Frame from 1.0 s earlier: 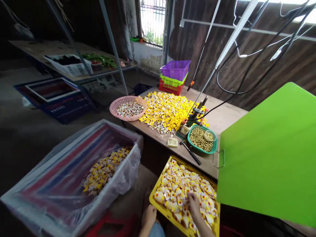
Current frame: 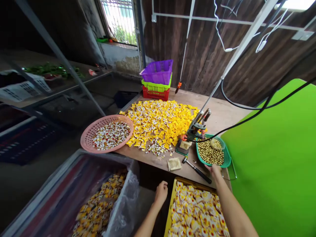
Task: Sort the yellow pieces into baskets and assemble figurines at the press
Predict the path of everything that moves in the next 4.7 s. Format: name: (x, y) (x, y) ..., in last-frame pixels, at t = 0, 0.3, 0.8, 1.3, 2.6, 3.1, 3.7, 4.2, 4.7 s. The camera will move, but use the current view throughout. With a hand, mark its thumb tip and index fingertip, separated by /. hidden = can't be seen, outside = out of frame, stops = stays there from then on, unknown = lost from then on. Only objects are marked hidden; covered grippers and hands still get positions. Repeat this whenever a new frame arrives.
black-handled hammer: (197, 170) (197, 170) (194, 168) (197, 170) (195, 163) (195, 163) (195, 163) (195, 163) hidden
left hand: (164, 187)/(168, 185) (171, 176)/(173, 170) (175, 171)/(172, 158) (180, 170)/(175, 158) outside outside outside outside (181, 146)/(180, 137)
right hand: (215, 157)/(215, 156) (213, 163)/(216, 165) (203, 180)/(203, 178) (199, 182)/(200, 184) unknown

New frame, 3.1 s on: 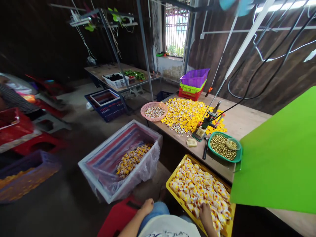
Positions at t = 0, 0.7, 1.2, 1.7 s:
left hand: (154, 207)/(156, 207) (155, 203)/(158, 204) (161, 176)/(165, 176) (197, 129)/(198, 123)
right hand: (201, 208)/(201, 209) (205, 212)/(205, 215) (197, 167)/(196, 166) unknown

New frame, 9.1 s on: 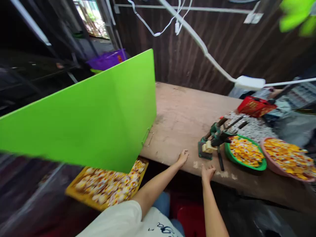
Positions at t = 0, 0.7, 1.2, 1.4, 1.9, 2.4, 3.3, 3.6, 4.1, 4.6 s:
beige square mold block: hidden (97, 128) (97, 128) (97, 128) (97, 128) (94, 127) (87, 123) (77, 118) stops
left hand: (189, 153)/(189, 151) (125, 218)/(125, 216) (62, 236)/outside outside (53, 227)/(58, 224) (48, 200)/(52, 198) (93, 134)/(88, 125) (93, 129)/(90, 123) stops
right hand: (202, 163)/(209, 163) (129, 221)/(130, 221) (76, 204)/(78, 204) (60, 205)/(63, 205) (88, 175)/(91, 178) unknown

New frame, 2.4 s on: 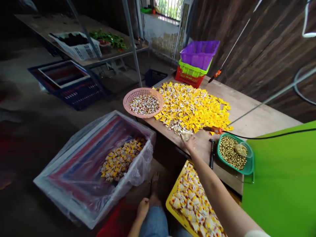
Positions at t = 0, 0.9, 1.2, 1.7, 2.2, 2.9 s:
beige square mold block: (191, 137) (196, 140) (199, 142) stops
left hand: (147, 202)/(151, 201) (180, 139)/(176, 127) (182, 134)/(177, 125) stops

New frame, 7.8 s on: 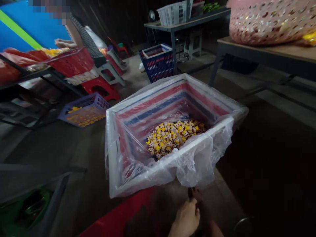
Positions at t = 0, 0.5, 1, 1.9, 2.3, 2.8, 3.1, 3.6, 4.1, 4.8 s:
pink basket of small white pieces: (274, 20) (274, 20) (274, 20) outside outside hidden hidden hidden hidden hidden
left hand: (197, 209)/(199, 201) (181, 215)/(183, 211) outside unknown

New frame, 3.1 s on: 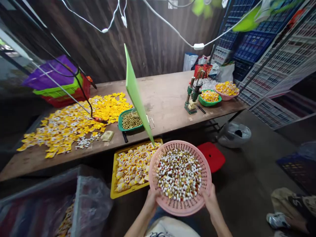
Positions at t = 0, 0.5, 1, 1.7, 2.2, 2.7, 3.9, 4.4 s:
pink basket of small white pieces: (180, 176) (169, 119) (167, 110) (171, 116) (171, 116) hidden hidden hidden
left hand: (161, 193)/(162, 182) (169, 130)/(166, 128) (170, 118)/(169, 119) (181, 200)/(180, 202) (160, 234)/(159, 231) (143, 224)/(145, 218) (143, 224)/(144, 219) (140, 227)/(144, 219)
right hand: (200, 187)/(204, 178) (191, 154)/(190, 150) (199, 136)/(197, 139) (202, 171)/(203, 171) (168, 174)/(168, 172) (158, 176)/(158, 171) unknown

